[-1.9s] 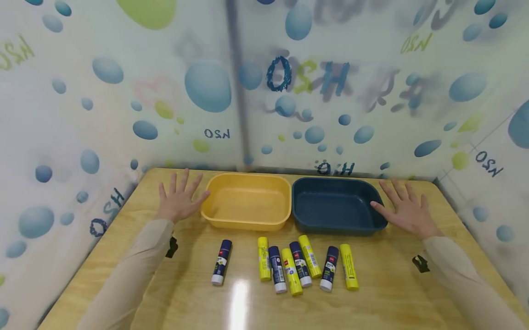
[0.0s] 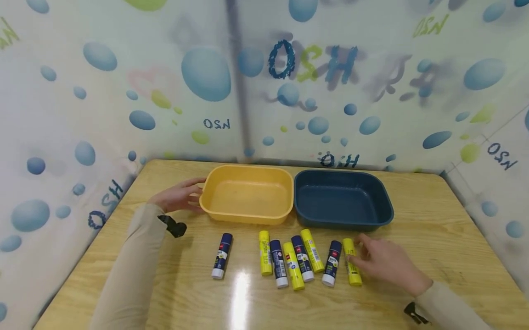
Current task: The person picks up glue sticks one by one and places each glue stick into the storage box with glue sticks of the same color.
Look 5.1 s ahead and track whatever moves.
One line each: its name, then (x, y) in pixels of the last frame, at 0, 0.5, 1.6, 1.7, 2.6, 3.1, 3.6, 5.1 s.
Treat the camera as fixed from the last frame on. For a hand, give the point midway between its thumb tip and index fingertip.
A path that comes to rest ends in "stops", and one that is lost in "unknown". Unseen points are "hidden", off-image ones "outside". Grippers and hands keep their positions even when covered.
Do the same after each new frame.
yellow glue stick: (352, 262) (351, 262) (357, 247) (358, 239) (335, 201) (322, 195) (317, 204) (313, 202)
right hand: (346, 254) (343, 252) (349, 235) (351, 229) (330, 192) (316, 187) (308, 197) (325, 209)

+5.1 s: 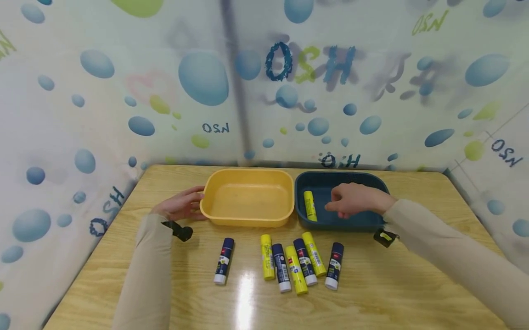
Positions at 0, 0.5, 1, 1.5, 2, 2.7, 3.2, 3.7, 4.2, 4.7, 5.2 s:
dark blue glue stick: (335, 266) (335, 266) (333, 265) (335, 263) (337, 261) (335, 262) (329, 257) (323, 243) (316, 225) (303, 201) (290, 195)
right hand: (326, 211) (339, 254) (337, 267) (328, 261) (331, 260) (327, 261) (321, 255) (316, 241) (310, 222) (295, 201) (282, 193)

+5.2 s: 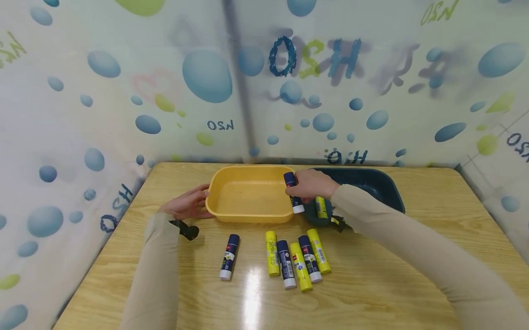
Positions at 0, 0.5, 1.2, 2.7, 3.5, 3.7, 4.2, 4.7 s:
dark blue glue stick: (294, 192) (279, 189) (269, 190) (271, 195) (284, 196) stops
right hand: (286, 190) (273, 189) (261, 190) (265, 195) (261, 188) (264, 188) (275, 202) (283, 222)

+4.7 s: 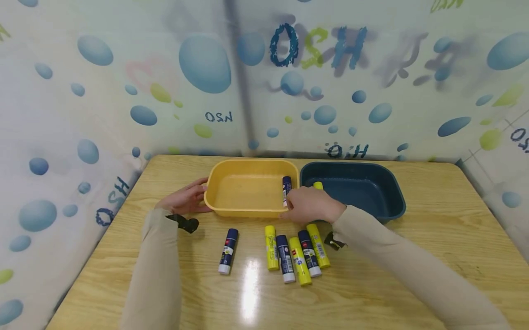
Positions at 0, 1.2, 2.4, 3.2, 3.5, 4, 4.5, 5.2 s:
yellow glue stick: (318, 246) (317, 245) (321, 250) (330, 241) (333, 236) (337, 223) (339, 213) (339, 196)
right hand: (283, 218) (314, 247) (314, 248) (322, 241) (326, 236) (329, 224) (331, 212) (332, 195)

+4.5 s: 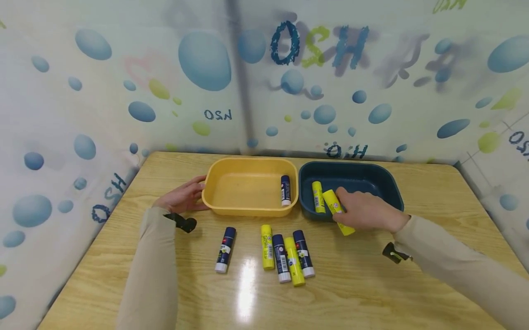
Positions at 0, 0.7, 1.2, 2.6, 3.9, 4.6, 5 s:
yellow glue stick: (338, 213) (339, 196) (336, 185) (328, 198) (325, 195) stops
right hand: (330, 212) (331, 195) (328, 185) (321, 196) (320, 196) (314, 213) (311, 226)

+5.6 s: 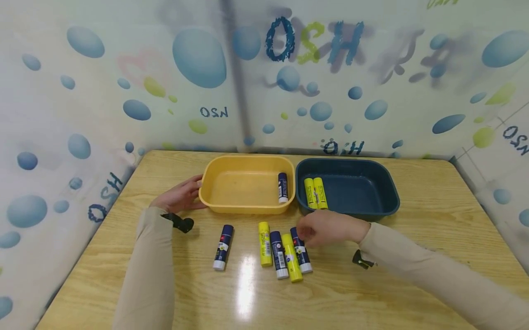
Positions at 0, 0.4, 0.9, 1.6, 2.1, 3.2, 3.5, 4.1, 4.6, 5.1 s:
dark blue glue stick: (301, 250) (301, 250) (303, 253) (307, 255) (309, 252) (304, 243) (302, 242) (295, 234) (288, 221) (283, 206)
right hand: (301, 244) (297, 248) (294, 255) (298, 254) (302, 253) (300, 243) (298, 242) (291, 232) (283, 221) (279, 206)

